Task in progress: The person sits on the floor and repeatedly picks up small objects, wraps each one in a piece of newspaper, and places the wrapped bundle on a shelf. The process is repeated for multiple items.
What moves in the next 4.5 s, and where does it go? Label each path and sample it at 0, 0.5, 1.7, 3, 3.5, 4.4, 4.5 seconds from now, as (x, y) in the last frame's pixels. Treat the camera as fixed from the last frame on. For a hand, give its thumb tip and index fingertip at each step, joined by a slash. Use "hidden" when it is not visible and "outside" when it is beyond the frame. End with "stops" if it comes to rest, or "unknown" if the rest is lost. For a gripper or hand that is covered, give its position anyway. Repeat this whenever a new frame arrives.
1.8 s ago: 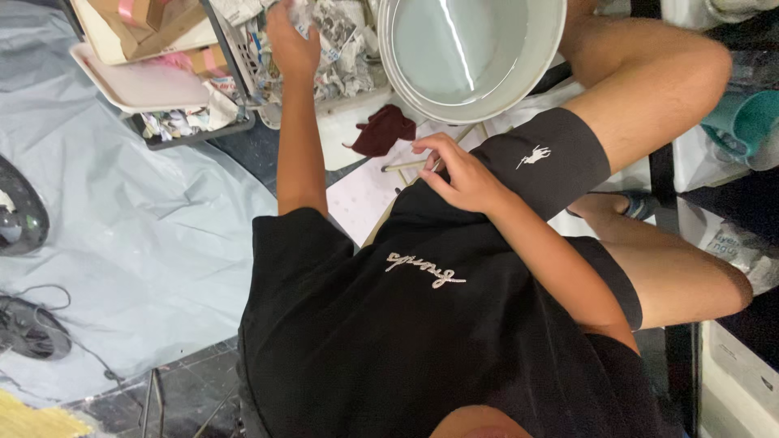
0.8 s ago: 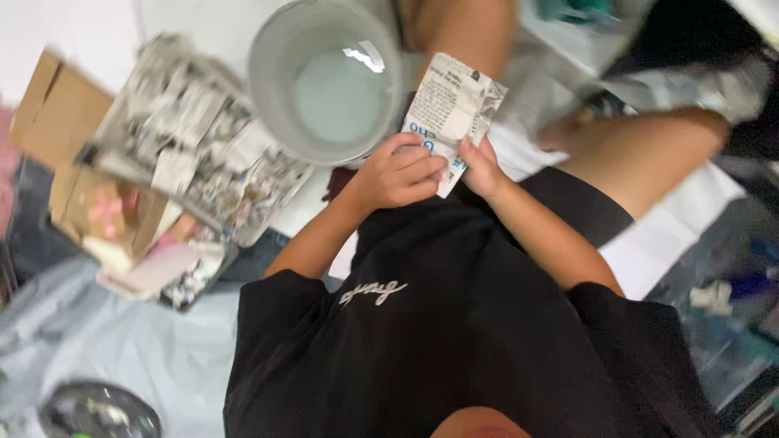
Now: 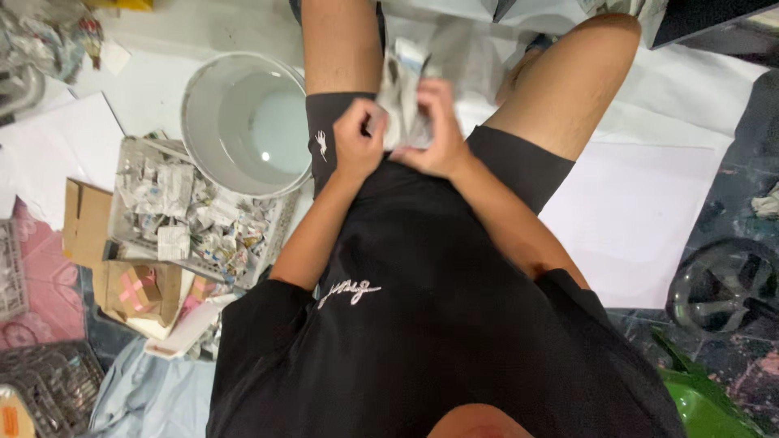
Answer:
newspaper sheet with blue lettering: (405, 97) (422, 124) (373, 194) (388, 132) (383, 114) (364, 131) (358, 131)
small round white dish: hidden hidden hidden outside outside (357, 111) (357, 114)
left hand: (384, 112)/(376, 116) (373, 124)/(372, 126) (347, 148)/(371, 136) (399, 163)/(385, 96) (400, 143)/(391, 89) (300, 136)/(279, 124) (278, 122)/(259, 113)
right hand: (391, 153)/(415, 100) (466, 74)/(466, 67) (427, 185)/(387, 152) (471, 32)/outside outside (382, 109)/(370, 100) (382, 107)/(370, 102)

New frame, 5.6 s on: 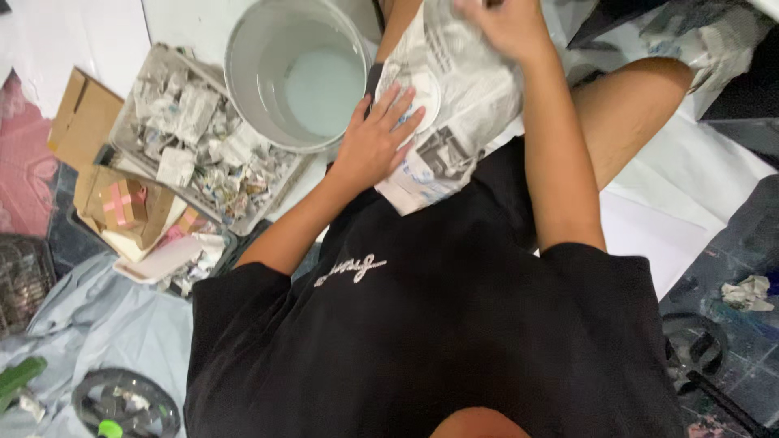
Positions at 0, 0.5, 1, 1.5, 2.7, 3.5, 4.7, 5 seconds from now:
newspaper sheet with blue lettering: (448, 109) (435, 141) (427, 142) (434, 118) (404, 113) (389, 89) (416, 94) (421, 96)
left hand: (409, 144)/(423, 107) (409, 152)/(415, 113) (400, 85)/(403, 60) (398, 81)/(398, 58) (402, 81)/(401, 49) (385, 68)/(393, 49) (406, 103)/(406, 86) (405, 108)/(414, 85)
right hand: (460, 9)/(470, 3) (427, 135)/(411, 110) (442, 126)/(440, 100) (488, 100)/(489, 92) (437, 142)/(398, 109) (413, 114)/(407, 89) (419, 123)/(415, 114) (424, 126)/(412, 119)

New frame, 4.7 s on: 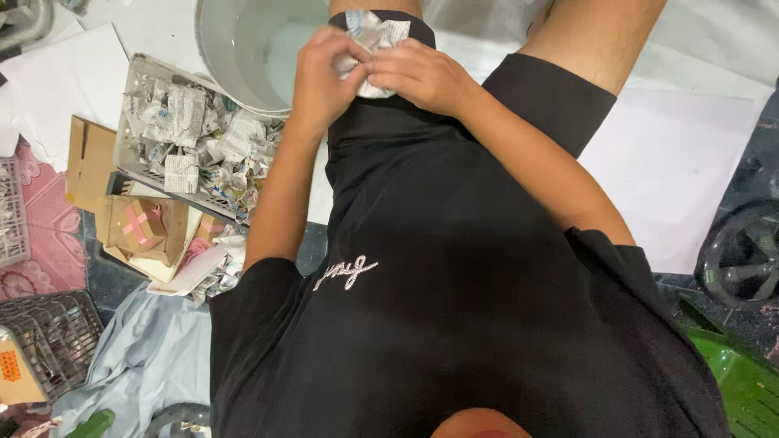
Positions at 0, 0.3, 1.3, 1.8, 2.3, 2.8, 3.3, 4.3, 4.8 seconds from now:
newspaper sheet with blue lettering: (375, 51) (381, 53) (479, 30) outside outside hidden hidden hidden hidden
newspaper sheet with blue headline: hidden hidden hidden hidden hidden hidden hidden (207, 169) (247, 70)
left hand: (367, 65)/(361, 46) (369, 71)/(370, 42) outside (580, 17)/(588, 9) outside (277, 18)/(287, 9) (180, 167)/(194, 165) (208, 166)/(203, 162) (261, 157)/(262, 155)
right hand: (387, 84)/(378, 74) (394, 85)/(378, 80) (514, 38)/(511, 14) outside outside outside (248, 227)/(240, 225) (251, 187)/(251, 185) (296, 89)/(279, 77)

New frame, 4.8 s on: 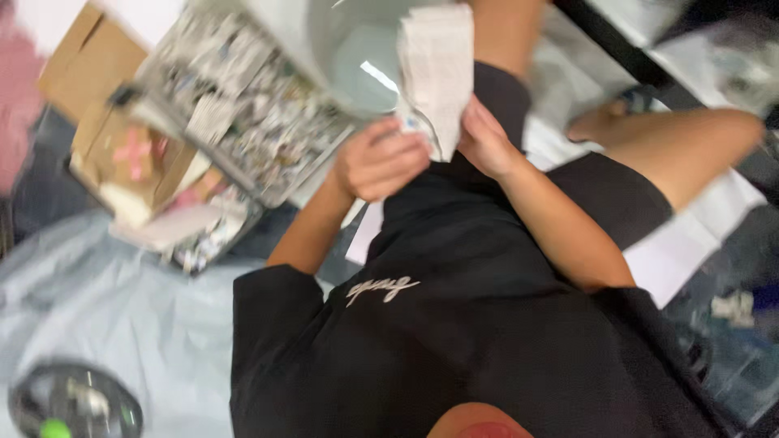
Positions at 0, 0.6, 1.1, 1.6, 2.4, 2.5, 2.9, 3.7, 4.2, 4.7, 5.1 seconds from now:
newspaper sheet with blue headline: (435, 75) (533, 132) (524, 120) (547, 140) (603, 134) (595, 141) (571, 127) (465, 91) (468, 101) (465, 101) (461, 93)
small blue cup with white interior: outside outside outside outside outside outside outside outside outside (609, 12) (611, 11)
left hand: (414, 160)/(418, 159) (540, 152)/(562, 110) (536, 153)/(543, 111) (544, 180)/(546, 136) (562, 169)/(602, 117) (582, 148)/(612, 115) (532, 57)/(543, 48) (510, 110)/(520, 57) (507, 133)/(527, 85) (504, 130)/(518, 108) (503, 127)/(518, 104)
right hand: (461, 110)/(439, 90) (562, 142)/(587, 101) (557, 134)/(548, 128) (547, 154)/(557, 139) (620, 144)/(635, 108) (625, 154)/(638, 115) (611, 147)/(625, 122) (539, 119)/(548, 109) (608, 54)/(622, 28) (618, 15)/(623, 9) (616, 20)/(618, 22)

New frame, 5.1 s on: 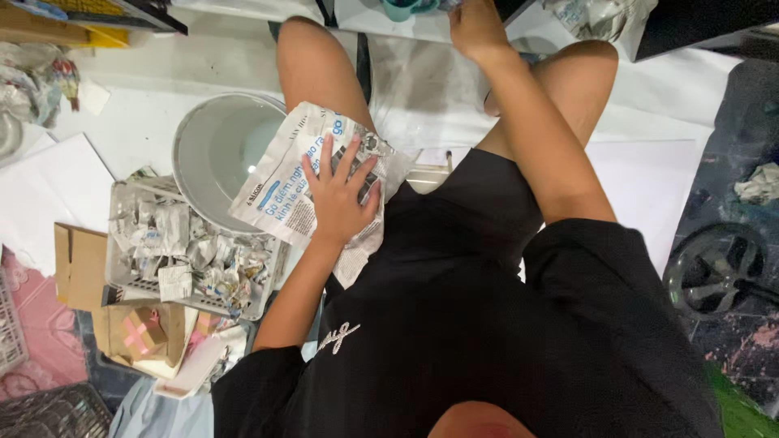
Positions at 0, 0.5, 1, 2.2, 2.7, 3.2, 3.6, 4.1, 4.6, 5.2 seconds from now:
newspaper sheet with blue headline: (319, 185) (316, 182) (304, 196) (365, 210) (350, 222) (336, 239) (361, 220) (336, 222) (339, 213) (352, 192)
small blue cup with white interior: (452, 5) (462, 52) (303, 195) (335, 214) hidden hidden hidden hidden hidden hidden
left hand: (376, 186)/(375, 163) (380, 190)/(383, 179) (387, 243)/(387, 226) (346, 236)/(342, 212) (341, 230)/(338, 216) (331, 208)/(332, 185) (340, 194)/(336, 183) (329, 194)/(331, 181) (320, 246)/(314, 220) (341, 206)/(334, 189)
right hand: (455, 13)/(462, 11) (471, 60)/(475, 54) (342, 200)/(333, 187) (383, 162)/(388, 142) (386, 197)/(372, 192) (360, 231)/(345, 219) (416, 200)/(408, 193) (367, 250)/(352, 224) (362, 229)/(363, 216) (361, 228)/(359, 216)

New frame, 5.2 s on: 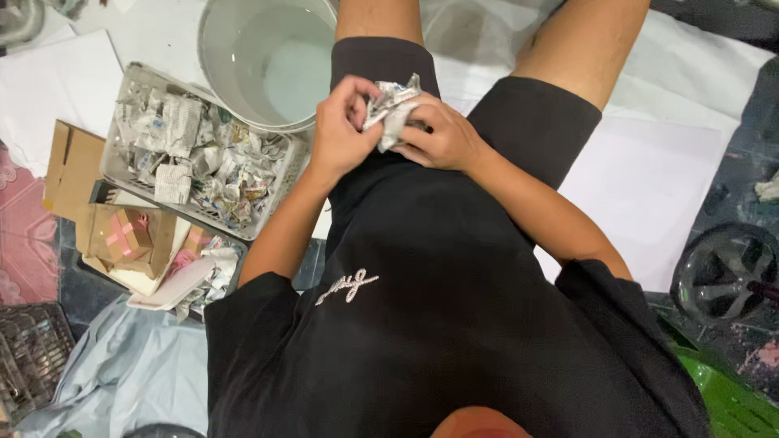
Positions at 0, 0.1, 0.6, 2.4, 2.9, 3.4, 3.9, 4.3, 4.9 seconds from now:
left hand: (378, 126)/(375, 105) (376, 129)/(375, 101) (382, 130)/(386, 120) (593, 182)/(626, 158) (589, 173)/(626, 144) (410, 143)/(419, 121) (232, 231)/(230, 223) (256, 230)/(255, 235) (215, 236)/(201, 239)
right hand: (394, 154)/(397, 137) (394, 152)/(393, 142) (402, 148)/(396, 133) outside outside (463, 149)/(441, 115) (276, 281)/(241, 262) (242, 275)/(214, 266) (245, 319)/(225, 306)

